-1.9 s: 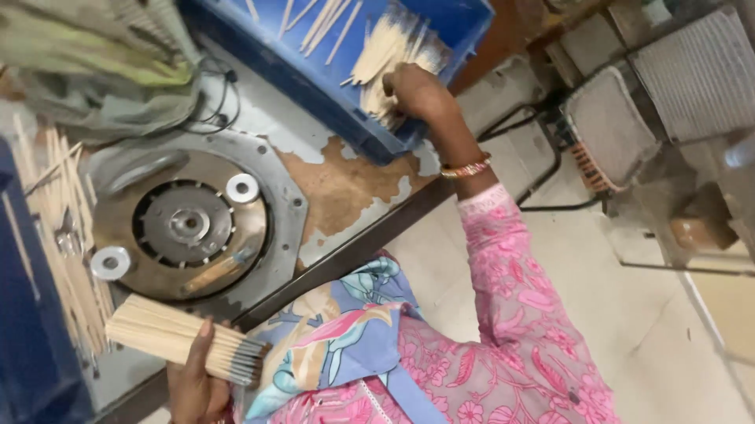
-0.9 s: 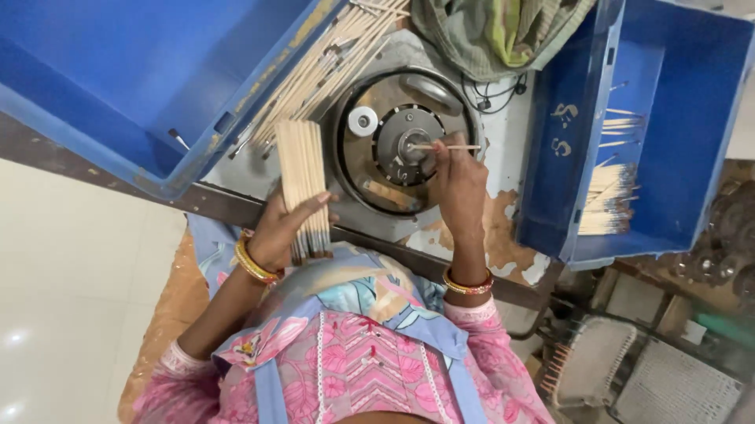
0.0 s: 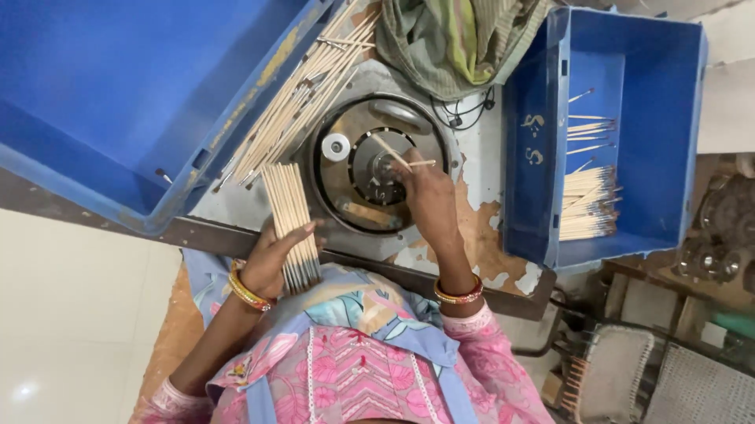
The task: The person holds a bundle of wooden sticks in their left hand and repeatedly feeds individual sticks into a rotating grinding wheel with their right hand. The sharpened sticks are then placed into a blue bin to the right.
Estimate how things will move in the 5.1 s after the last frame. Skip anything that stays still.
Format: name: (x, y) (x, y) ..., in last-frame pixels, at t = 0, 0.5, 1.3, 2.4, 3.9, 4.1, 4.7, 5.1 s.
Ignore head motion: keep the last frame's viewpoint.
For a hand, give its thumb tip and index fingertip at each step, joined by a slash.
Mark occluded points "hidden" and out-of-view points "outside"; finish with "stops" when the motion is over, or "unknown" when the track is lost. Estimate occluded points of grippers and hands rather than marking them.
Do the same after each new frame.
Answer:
bundle of wooden sticks: (291, 226) (309, 210) (292, 221) (297, 227) (299, 210) (290, 228) (322, 224) (296, 224)
small bunch of wooden sticks: (401, 161) (449, 197) (387, 165) (403, 164) (426, 165) (399, 164) (377, 214) (394, 168)
left hand: (308, 227)/(311, 216) (331, 228)/(328, 219) (323, 231)/(318, 218) (310, 223)/(309, 208) (319, 218)/(320, 209) (305, 223)/(312, 213) (341, 251)/(346, 213) (312, 228)/(319, 219)
right hand: (402, 170)/(405, 166) (441, 197)/(426, 191) (401, 174)/(400, 160) (412, 175)/(411, 165) (433, 184)/(437, 160) (406, 181)/(404, 167) (382, 231)/(370, 223) (414, 183)/(413, 160)

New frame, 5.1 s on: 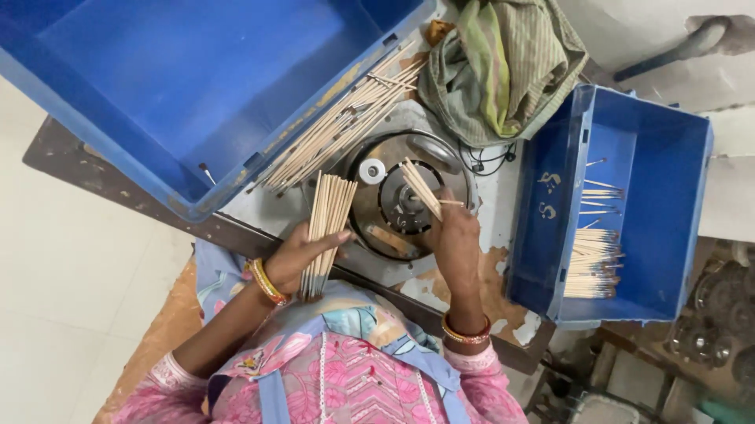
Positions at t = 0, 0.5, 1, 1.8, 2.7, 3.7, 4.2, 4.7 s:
bundle of wooden sticks: (327, 231) (357, 227) (328, 235) (326, 235) (327, 235) (340, 223) (335, 240) (346, 227)
small bunch of wooden sticks: (426, 194) (382, 247) (421, 190) (424, 192) (423, 192) (400, 220) (425, 193) (503, 224)
left hand: (342, 236)/(348, 230) (364, 257)/(369, 228) (344, 244)/(349, 237) (340, 239)/(343, 231) (346, 248)/(348, 240) (359, 250)/(358, 233) (349, 250)/(355, 239) (360, 238)/(362, 224)
right hand: (442, 211)/(444, 190) (398, 255)/(389, 248) (430, 199)/(435, 178) (435, 203)/(437, 189) (423, 199)/(428, 188) (418, 237)/(410, 215) (436, 206)/(443, 182) (453, 228)/(449, 204)

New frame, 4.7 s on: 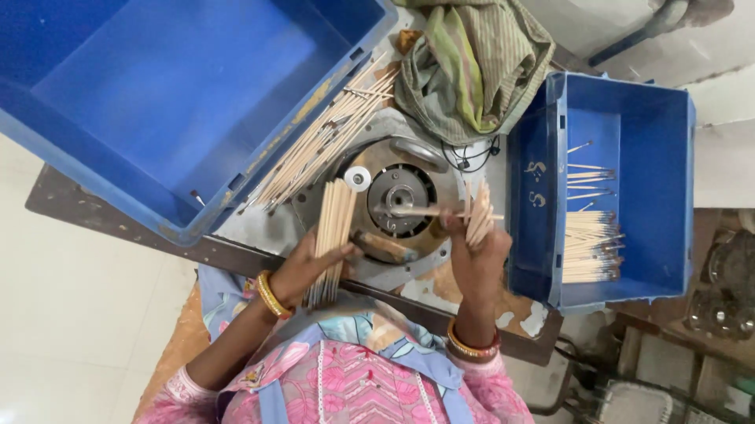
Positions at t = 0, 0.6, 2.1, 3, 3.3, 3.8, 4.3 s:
bundle of wooden sticks: (332, 239) (329, 240) (310, 249) (318, 248) (326, 244) (318, 251) (331, 257)
small bunch of wooden sticks: (479, 218) (382, 228) (402, 200) (413, 209) (453, 235) (409, 202) (405, 204)
left hand: (346, 248)/(348, 235) (347, 260)/(349, 248) (331, 257)/(329, 244) (337, 260)/(339, 252) (340, 258)/(339, 239) (335, 261)/(337, 251) (346, 265)/(350, 250)
right hand: (432, 228)/(425, 206) (392, 244)/(386, 223) (409, 214)/(412, 192) (406, 216)/(402, 204) (410, 256)/(413, 239) (412, 213)/(412, 198) (428, 220)/(424, 199)

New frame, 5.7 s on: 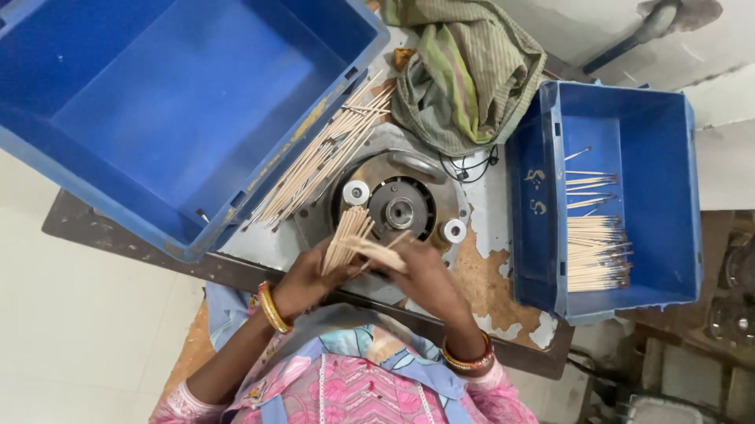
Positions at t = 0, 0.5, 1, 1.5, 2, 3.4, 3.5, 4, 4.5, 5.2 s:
bundle of wooden sticks: (343, 244) (327, 258) (325, 253) (328, 249) (324, 259) (326, 240) (322, 245) (323, 247) (324, 257) (330, 255)
small bunch of wooden sticks: (381, 254) (401, 207) (409, 206) (408, 225) (403, 208) (450, 234) (415, 206) (400, 222) (406, 203) (408, 209)
left hand: (355, 267)/(356, 241) (342, 267)/(346, 256) (342, 258)/(345, 246) (348, 264)/(350, 257) (336, 263)/(341, 255) (337, 254)/(335, 232) (338, 252)/(339, 246) (341, 261)/(343, 255) (336, 260)/(335, 251) (344, 266)/(348, 256)
right hand: (384, 270)/(379, 246) (410, 218)/(410, 195) (431, 218)/(436, 208) (402, 222)/(406, 212) (414, 224)/(419, 195) (413, 253)/(409, 236) (436, 216)/(439, 211) (396, 216)/(405, 206) (415, 216)/(418, 191) (431, 227)/(433, 218)

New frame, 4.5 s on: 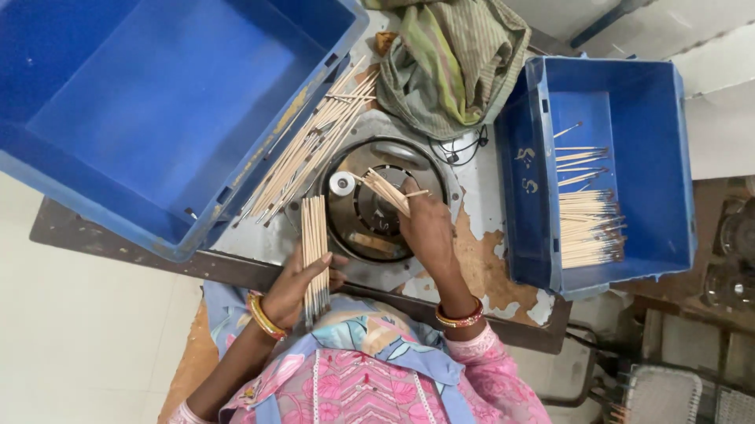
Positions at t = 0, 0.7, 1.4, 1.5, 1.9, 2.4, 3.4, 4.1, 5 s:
bundle of wooden sticks: (315, 256) (320, 253) (329, 245) (322, 248) (318, 253) (318, 259) (314, 255) (327, 246) (305, 261)
small bunch of wooden sticks: (393, 196) (395, 203) (422, 232) (410, 201) (397, 194) (391, 201) (377, 201) (394, 224) (393, 232)
left hand: (327, 257)/(326, 249) (335, 264)/(340, 253) (339, 261)/(340, 240) (335, 258)/(338, 246) (336, 263)/(340, 258) (329, 264)/(336, 253) (328, 268)/(330, 258) (350, 271)/(348, 255) (336, 293)/(327, 277)
right hand: (404, 208)/(404, 182) (421, 218)/(421, 209) (386, 252)/(385, 225) (417, 207)/(420, 193) (397, 210)/(400, 196) (416, 213)/(411, 190) (395, 216)/(396, 192) (372, 239)/(379, 242) (352, 255)/(357, 238)

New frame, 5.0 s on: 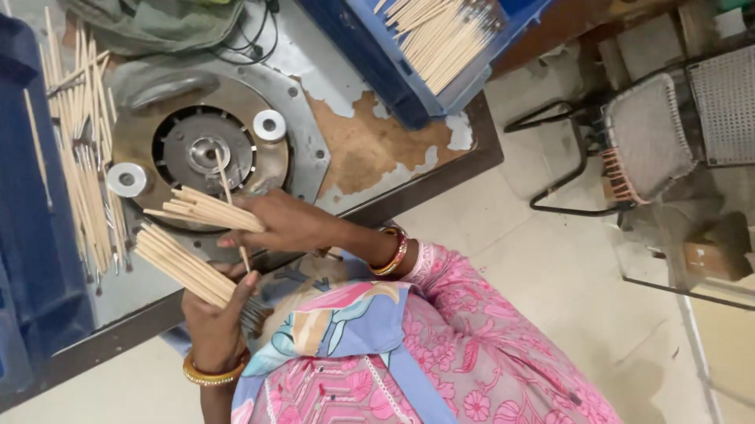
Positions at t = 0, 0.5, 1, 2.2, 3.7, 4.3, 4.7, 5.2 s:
bundle of wooden sticks: (195, 273) (193, 274) (194, 276) (201, 243) (214, 246) (198, 251) (189, 244) (194, 249)
small bunch of wooden sticks: (221, 212) (225, 198) (387, 87) (274, 86) stops
few wooden sticks: hidden hidden hidden (292, 154) (198, 214) (217, 136) (276, 116) (240, 145)
left hand: (254, 279)/(235, 269) (243, 277)/(236, 274) (214, 272)/(205, 254) (226, 252)/(227, 234) (229, 253)/(222, 236) (220, 253)/(217, 239) (218, 247)/(209, 235) (220, 252)/(217, 242)
right hand: (228, 242)/(230, 215) (225, 243)/(220, 216) (372, 110)/(366, 76) (299, 150)/(285, 144) (222, 206)/(215, 190) (227, 153)/(212, 140) (250, 149)/(236, 143) (221, 177)/(202, 171)

